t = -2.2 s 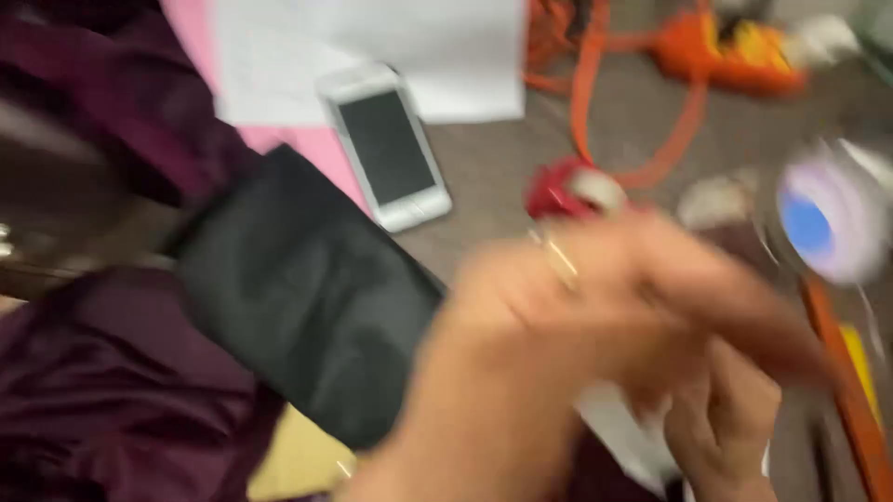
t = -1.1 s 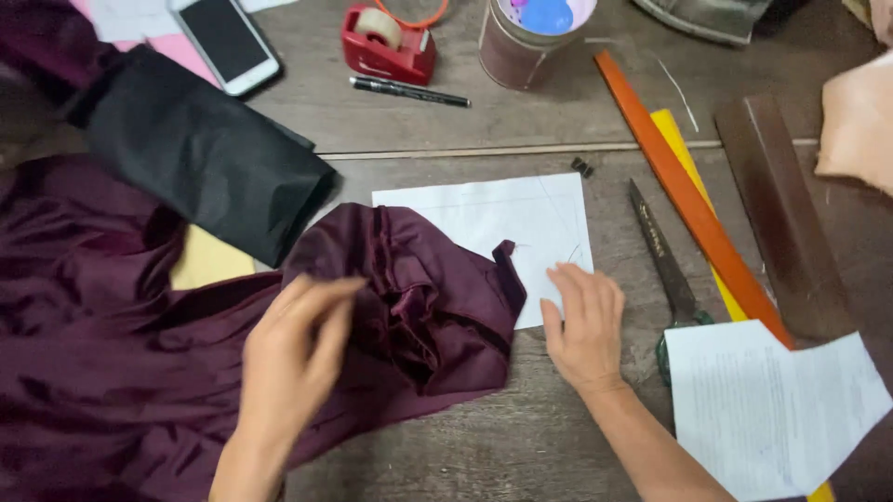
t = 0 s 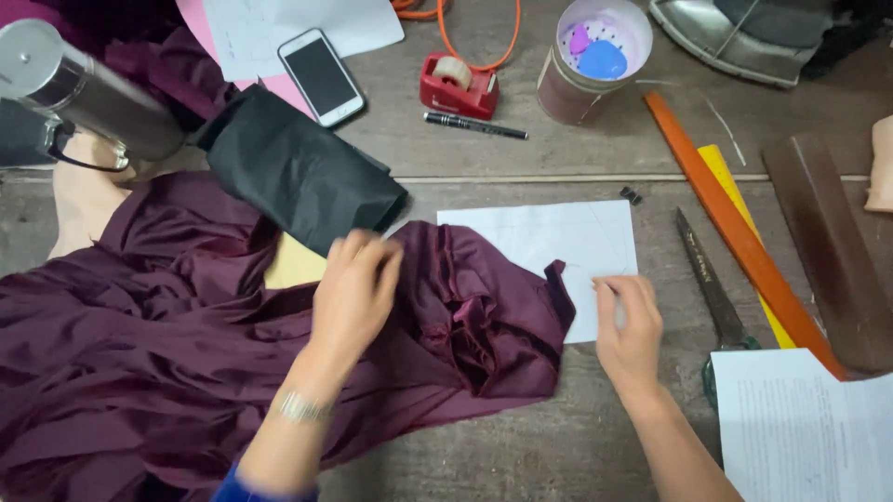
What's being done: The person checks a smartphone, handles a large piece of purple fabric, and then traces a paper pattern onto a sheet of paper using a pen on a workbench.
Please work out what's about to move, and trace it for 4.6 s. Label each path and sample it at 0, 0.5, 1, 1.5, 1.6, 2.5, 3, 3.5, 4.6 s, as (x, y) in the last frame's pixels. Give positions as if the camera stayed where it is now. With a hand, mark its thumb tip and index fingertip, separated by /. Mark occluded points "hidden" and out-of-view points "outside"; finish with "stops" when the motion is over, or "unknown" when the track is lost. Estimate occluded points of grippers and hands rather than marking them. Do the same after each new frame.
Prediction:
large purple fabric: (251, 342) (242, 355) (242, 386) (250, 398) (252, 397) (257, 394) (264, 389) stops
left hand: (399, 259)/(399, 254) (441, 301)/(427, 290) (456, 472)/(444, 416) (456, 448)/(478, 413) (453, 437)/(491, 427) (484, 468)/(476, 455) (488, 480)/(486, 465) (471, 466)/(474, 458) (492, 466)/(485, 458)
right hand: (603, 282)/(592, 280) (473, 304)/(476, 248) (512, 453)/(502, 445) (529, 445)/(510, 410) (527, 444)/(510, 413) (518, 465)/(507, 440) (507, 480)/(496, 457) (516, 460)/(509, 446) (507, 469)/(505, 446)

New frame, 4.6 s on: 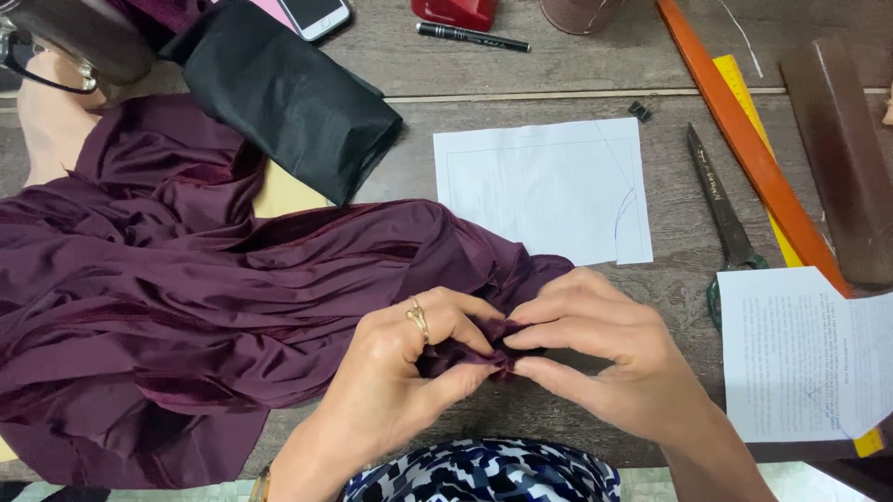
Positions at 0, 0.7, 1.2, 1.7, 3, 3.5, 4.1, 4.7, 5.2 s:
left hand: (497, 365)/(489, 356) (490, 357)/(488, 352) (504, 388)/(488, 371) (502, 385)/(496, 376) (503, 391)/(487, 388) (497, 389)/(481, 389) (495, 388)/(479, 386) (493, 391)/(476, 388) (491, 391)/(473, 382)
right hand: (511, 369)/(510, 345) (508, 362)/(505, 368) (511, 385)/(512, 367) (517, 385)/(513, 369) (532, 389)/(525, 394) (527, 384)/(527, 389) (522, 384)/(521, 388) stops

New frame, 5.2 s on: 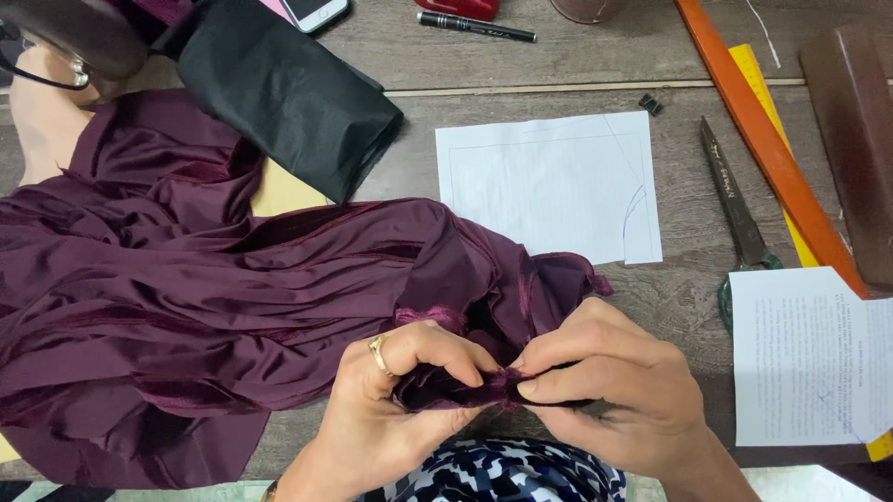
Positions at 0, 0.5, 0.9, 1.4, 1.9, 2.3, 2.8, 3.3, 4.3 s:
left hand: (495, 395)/(476, 386) (494, 394)/(474, 387) (495, 398)/(470, 389) (497, 398)/(472, 392) (502, 395)/(471, 388) (498, 386)/(464, 382) (501, 382)/(488, 339) (538, 403)/(518, 350) (523, 393)/(516, 376)
right hand: (522, 391)/(521, 393) (516, 397)/(526, 388) (516, 392)/(525, 391) (515, 386)/(529, 388) (513, 383)/(530, 378) (501, 386)/(492, 361) (511, 364)/(512, 363) (521, 360)/(526, 369) (534, 380)/(530, 371)

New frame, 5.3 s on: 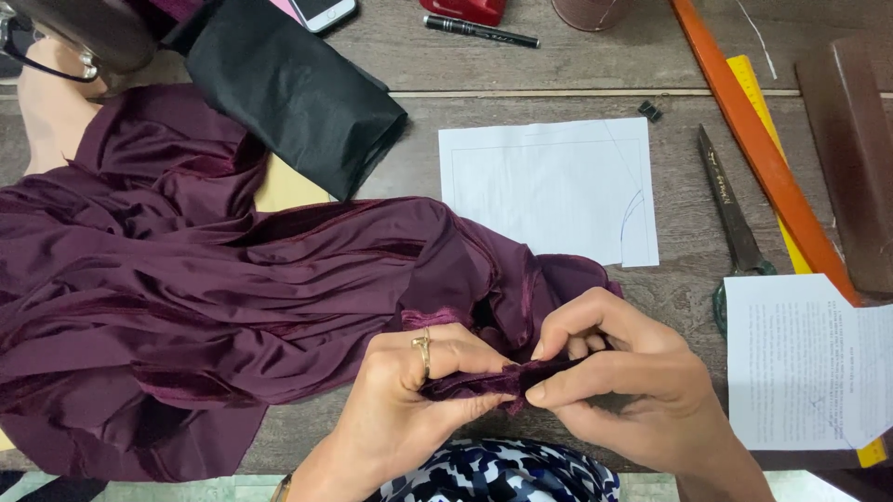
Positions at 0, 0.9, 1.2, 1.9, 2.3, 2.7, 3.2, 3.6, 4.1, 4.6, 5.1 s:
large purple fabric: (257, 276) (249, 280) (245, 283) (245, 287) (253, 289) (259, 283) (275, 278) (285, 278) stops
left hand: (517, 397)/(508, 372) (516, 380)/(508, 379) (509, 376)/(503, 367) (464, 327)/(451, 327) (445, 312)/(456, 296) (440, 288)/(468, 264) (472, 296)/(479, 289) (433, 305)/(446, 310) (467, 282)/(475, 290) (426, 296)/(430, 304) (562, 374)/(577, 314)
right hand: (541, 386)/(530, 402) (513, 374)/(506, 376) (508, 366)/(508, 369) (573, 341)/(579, 339) (598, 327)/(607, 325) (606, 315)/(610, 314) (610, 314)/(616, 320) (628, 338)/(641, 344) (606, 343)/(615, 344) (614, 332)/(613, 328) (581, 346)/(587, 338)

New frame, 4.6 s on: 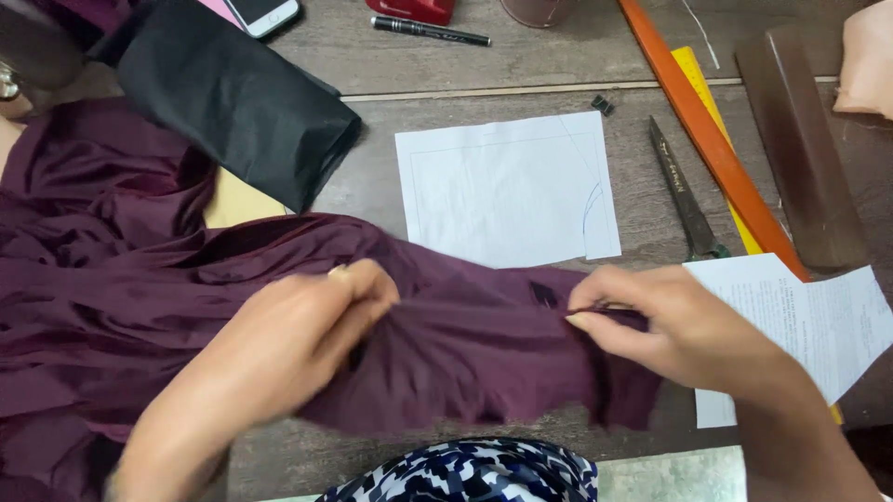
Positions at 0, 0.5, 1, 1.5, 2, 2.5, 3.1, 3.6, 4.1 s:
large purple fabric: (237, 293) (235, 293) (236, 290) (234, 294) (236, 293) (229, 295) (230, 295) (226, 302) (215, 280)
left hand: (387, 306)/(392, 314) (529, 373)/(542, 312) (480, 339)/(464, 319) (474, 332)/(443, 310) (459, 338)/(435, 341) (454, 338)/(448, 331) (449, 328)/(445, 327) (444, 304)/(442, 313) (504, 262)/(500, 276)
right hand: (579, 327)/(578, 323) (547, 344)/(553, 334) (562, 344)/(568, 344) (567, 347)/(574, 347) (579, 349)/(585, 352) (576, 350)/(582, 350) (575, 349)/(579, 348) (564, 341)/(564, 333) (566, 343)/(574, 350)

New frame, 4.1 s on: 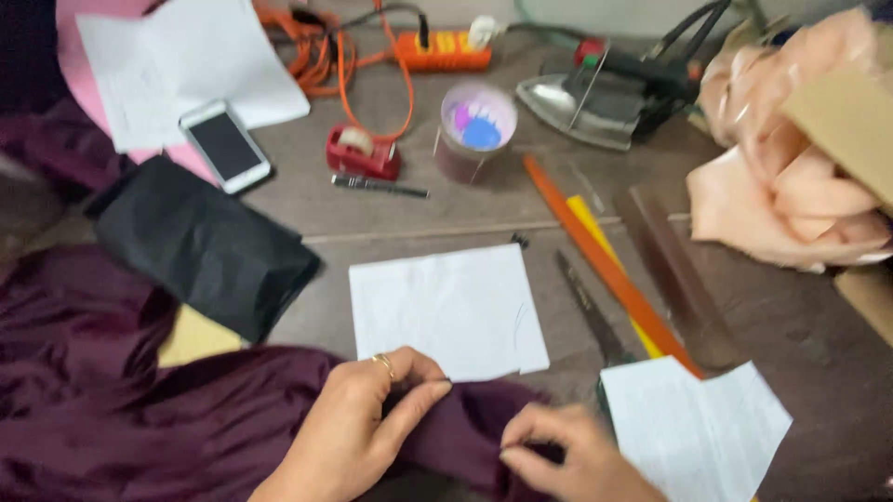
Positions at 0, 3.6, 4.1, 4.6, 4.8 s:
large purple fabric: (181, 411) hidden (121, 345) stops
right hand: (503, 447)/(510, 453) (497, 115)/(490, 117) (496, 124)/(508, 120) (496, 119)/(502, 113) (473, 108)/(478, 107)

